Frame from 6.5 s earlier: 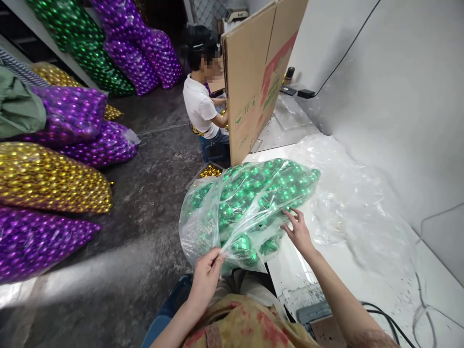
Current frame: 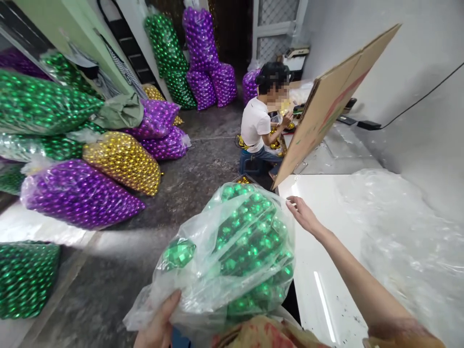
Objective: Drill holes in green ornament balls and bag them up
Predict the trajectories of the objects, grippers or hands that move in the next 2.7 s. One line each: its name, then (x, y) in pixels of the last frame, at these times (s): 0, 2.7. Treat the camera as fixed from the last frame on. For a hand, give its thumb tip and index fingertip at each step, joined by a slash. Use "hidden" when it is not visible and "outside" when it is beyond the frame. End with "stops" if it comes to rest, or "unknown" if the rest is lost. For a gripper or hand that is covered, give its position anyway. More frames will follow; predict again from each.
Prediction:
clear plastic bag of green ornament balls: (232, 256) (211, 251)
left hand: (178, 289)/(175, 269) (150, 261)/(157, 262)
right hand: (285, 203)/(286, 200) (247, 215)/(266, 189)

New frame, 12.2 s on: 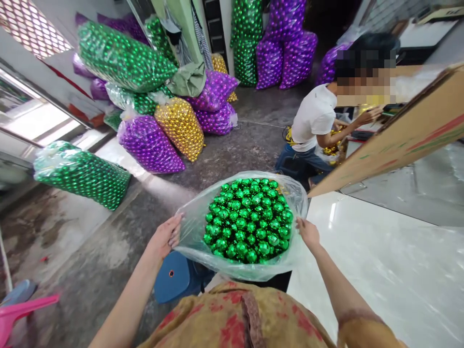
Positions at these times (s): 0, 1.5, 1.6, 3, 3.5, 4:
clear plastic bag of green ornament balls: (246, 222) (160, 203) (164, 205) (203, 193) (219, 214) (223, 221)
left hand: (183, 214)/(184, 214) (123, 199)/(128, 203) (141, 192)/(150, 189) (213, 214)/(209, 217) (225, 216)/(224, 212) (240, 231)/(236, 227)
right hand: (298, 217)/(298, 222) (192, 189)/(207, 194) (184, 187)/(194, 193) unknown

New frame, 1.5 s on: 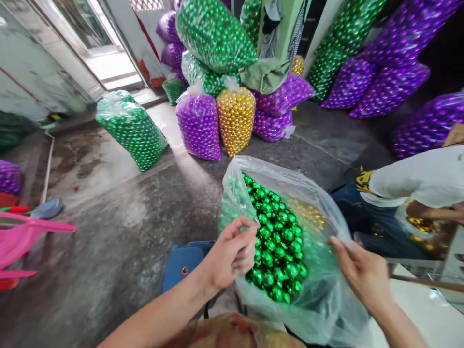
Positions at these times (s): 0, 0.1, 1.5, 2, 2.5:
clear plastic bag of green ornament balls: (279, 242) (273, 241) (301, 232) (313, 268) (334, 292)
left hand: (253, 225)/(249, 229) (263, 216)/(263, 211) (316, 272)/(301, 267) (346, 292)/(332, 276) (368, 329)/(355, 313)
right hand: (333, 244)/(328, 246) (307, 227)/(301, 233) unknown

